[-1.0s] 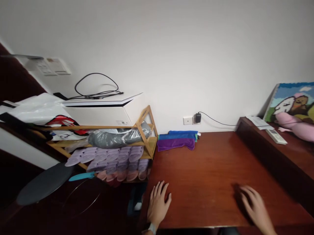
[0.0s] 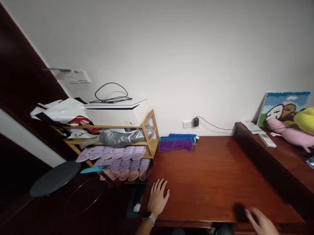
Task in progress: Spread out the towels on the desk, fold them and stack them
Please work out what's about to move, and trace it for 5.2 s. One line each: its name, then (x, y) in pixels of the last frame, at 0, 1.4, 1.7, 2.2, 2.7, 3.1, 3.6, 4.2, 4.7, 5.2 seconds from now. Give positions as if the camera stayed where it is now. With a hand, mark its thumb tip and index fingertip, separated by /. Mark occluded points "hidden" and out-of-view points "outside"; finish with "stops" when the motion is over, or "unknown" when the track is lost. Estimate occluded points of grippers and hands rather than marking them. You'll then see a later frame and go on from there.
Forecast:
purple towel: (176, 146) (190, 189) (187, 200) (199, 224) (211, 200) (220, 219) outside (255, 186) (234, 203) outside
left hand: (166, 189)/(167, 180) (196, 219)/(200, 224) (194, 214)/(195, 206) (189, 190)/(194, 188) (189, 157)/(181, 157) (203, 166)/(194, 157) (230, 198)/(216, 165) (171, 196)/(172, 191) (135, 183)/(134, 178) (114, 189)/(116, 182)
right hand: (241, 204)/(241, 202) (194, 208)/(193, 211) (194, 212)/(193, 213) (214, 213)/(209, 216) (281, 150)/(264, 140) (260, 166)/(243, 164) (234, 178)/(237, 185) unknown

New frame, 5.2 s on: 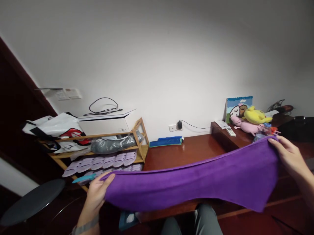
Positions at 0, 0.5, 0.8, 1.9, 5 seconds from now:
purple towel: (196, 183) (188, 182) (188, 177) (185, 171) (166, 183)
left hand: (116, 172)/(115, 172) (147, 161)/(146, 165) (150, 160)/(150, 164) (180, 182)/(182, 174) unknown
right hand: (265, 139)/(265, 139) (223, 149)/(223, 151) (217, 151)/(217, 154) (233, 178)/(232, 172) (151, 163)/(147, 163)

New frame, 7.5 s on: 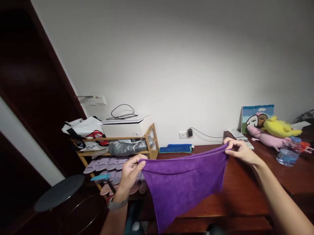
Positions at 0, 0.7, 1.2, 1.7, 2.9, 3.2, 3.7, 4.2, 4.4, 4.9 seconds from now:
purple towel: (184, 183) (195, 176) (204, 184) (211, 191) (195, 172) (194, 178) (191, 180) (192, 184) stops
left hand: (147, 159)/(146, 160) (156, 151)/(151, 155) (160, 169)/(151, 167) (169, 164)/(163, 161) (178, 158)/(178, 156) (179, 194)/(180, 185) (183, 196)/(184, 185) (189, 194)/(190, 185) (187, 191)/(186, 182) (186, 182)/(187, 175)
right hand: (223, 150)/(228, 151) (241, 152)/(242, 150) (261, 160)/(266, 160) (249, 162)/(254, 163) (210, 156)/(209, 156) (209, 192)/(209, 183) (209, 198)/(210, 188) (198, 191)/(197, 183) (199, 189)/(200, 180) (196, 180)/(197, 174)

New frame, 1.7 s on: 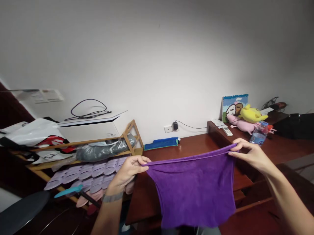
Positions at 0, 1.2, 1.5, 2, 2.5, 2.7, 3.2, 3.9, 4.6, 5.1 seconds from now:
purple towel: (195, 189) (181, 166) (181, 171) (178, 175) (180, 178) (180, 179) (180, 177) (180, 179) stops
left hand: (149, 167)/(143, 165) (163, 156)/(163, 154) (167, 190)/(168, 181) (171, 191)/(172, 181) (177, 188)/(178, 179) (174, 186)/(174, 177) (174, 177)/(174, 170) (174, 171)/(174, 164) (172, 163)/(171, 158) (167, 165)/(165, 159)
right hand: (230, 153)/(234, 152) (195, 148)/(195, 148) (196, 182)/(196, 173) (196, 188)/(197, 178) (185, 184)/(185, 175) (186, 181)/(187, 172) (183, 173)/(184, 167) (179, 168)/(179, 162) (183, 160)/(183, 155) (190, 159)/(191, 154)

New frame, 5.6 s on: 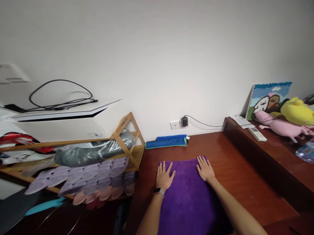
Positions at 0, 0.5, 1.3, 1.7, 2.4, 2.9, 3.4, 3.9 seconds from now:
left hand: (173, 171)/(171, 163) (173, 168)/(171, 161) (174, 171)/(172, 164) (171, 170)/(168, 162) (174, 195)/(172, 182) (174, 212)/(170, 196) (175, 222)/(170, 205) (183, 198)/(184, 190)
right hand: (197, 165)/(197, 157) (195, 165)/(195, 157) (197, 165)/(198, 157) (197, 165)/(197, 157) (200, 184)/(202, 174) (211, 200)/(210, 186) (210, 199)/(208, 185) (208, 184)/(213, 174)

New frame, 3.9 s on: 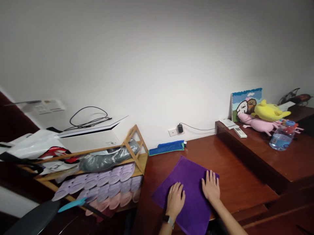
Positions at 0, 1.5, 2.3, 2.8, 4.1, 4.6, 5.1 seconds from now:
left hand: (181, 191)/(183, 185) (192, 170)/(191, 163) (179, 167)/(177, 161) (173, 170)/(172, 165) (188, 173)/(186, 166) (171, 179)/(168, 172) (196, 182)/(196, 173)
right hand: (204, 179)/(208, 171) (198, 167)/(199, 160) (198, 167)/(199, 159) (198, 166)/(200, 159) (197, 165)/(198, 158) (200, 175)/(202, 167) (201, 180)/(202, 171)

